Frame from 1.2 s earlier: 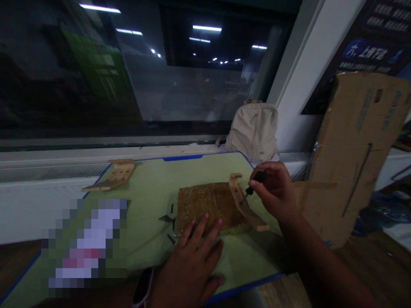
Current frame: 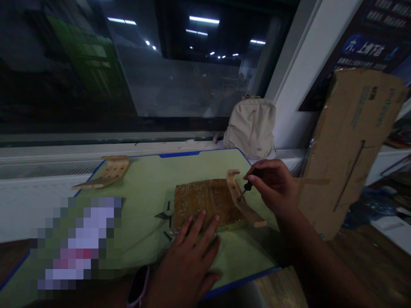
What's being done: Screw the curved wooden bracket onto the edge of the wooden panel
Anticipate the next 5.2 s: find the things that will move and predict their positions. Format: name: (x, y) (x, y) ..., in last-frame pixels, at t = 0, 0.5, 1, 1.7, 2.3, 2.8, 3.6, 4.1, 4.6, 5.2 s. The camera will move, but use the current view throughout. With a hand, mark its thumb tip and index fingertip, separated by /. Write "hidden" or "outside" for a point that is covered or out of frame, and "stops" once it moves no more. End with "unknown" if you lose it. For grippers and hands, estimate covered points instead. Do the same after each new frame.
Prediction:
right hand: (248, 178)/(255, 169) (253, 177)/(251, 170) (255, 176)/(252, 169) (253, 174)/(245, 162) (247, 176)/(251, 164) (246, 181)/(253, 169) (257, 176)/(254, 172) (257, 177)/(253, 171) (256, 178)/(249, 170) (256, 175)/(250, 169)

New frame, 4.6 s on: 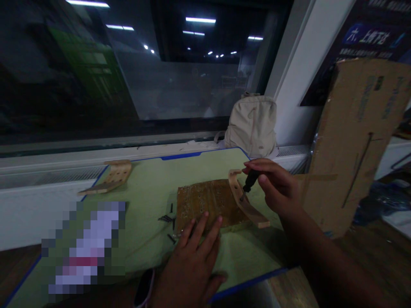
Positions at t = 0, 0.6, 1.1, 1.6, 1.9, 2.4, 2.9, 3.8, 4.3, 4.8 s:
left hand: (231, 274)/(222, 235) (231, 275)/(223, 235) (231, 274)/(222, 236) (231, 276)/(222, 238) (231, 275)/(222, 238) (229, 276)/(221, 242) (225, 275)/(216, 261) (225, 267)/(221, 248) stops
right hand: (258, 177)/(250, 169) (258, 174)/(252, 168) (257, 174)/(251, 168) (254, 175)/(255, 168) (260, 178)/(260, 171) (258, 177)/(259, 171) (259, 180)/(260, 172) (253, 177)/(251, 165) (251, 181)/(251, 168) (252, 182)/(246, 170)

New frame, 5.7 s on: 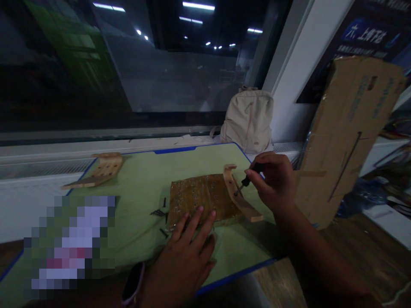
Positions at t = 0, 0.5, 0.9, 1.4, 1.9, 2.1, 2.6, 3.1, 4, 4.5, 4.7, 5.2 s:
right hand: (244, 174)/(254, 165) (243, 172)/(248, 160) (244, 173)/(245, 163) (243, 175)/(245, 163) (241, 177)/(242, 160) (248, 180)/(240, 162) (253, 179)/(248, 165) (252, 172)/(249, 165) (251, 172)/(243, 162) (248, 173)/(250, 165) (253, 172)/(247, 165) (248, 174)/(243, 164)

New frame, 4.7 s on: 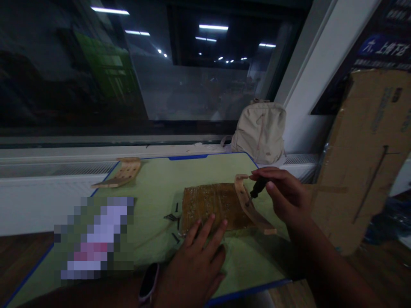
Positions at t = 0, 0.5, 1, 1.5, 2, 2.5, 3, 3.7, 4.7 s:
left hand: (228, 275)/(224, 249) (228, 274)/(224, 249) (228, 275)/(224, 249) (228, 274)/(224, 250) (228, 274)/(224, 249) (226, 272)/(220, 252) (224, 273)/(216, 263) (225, 273)/(218, 260) (226, 273)/(218, 260)
right hand: (267, 183)/(261, 176) (262, 185)/(257, 175) (258, 186)/(255, 175) (259, 185)/(259, 175) (260, 185)/(261, 178) (256, 186)/(262, 177) (261, 189)/(259, 177) (264, 191)/(254, 169) (264, 183)/(259, 175)

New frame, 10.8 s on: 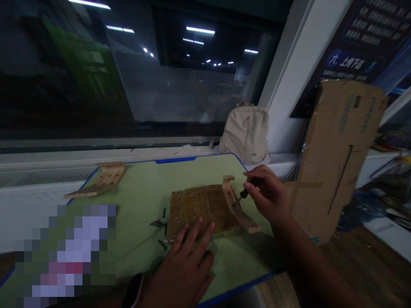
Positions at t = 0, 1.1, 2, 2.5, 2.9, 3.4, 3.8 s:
right hand: (243, 183)/(242, 174) (243, 187)/(243, 175) (244, 183)/(247, 170) (241, 185)/(240, 173) (245, 184)/(237, 171) (247, 183)/(239, 169) (246, 192)/(238, 173)

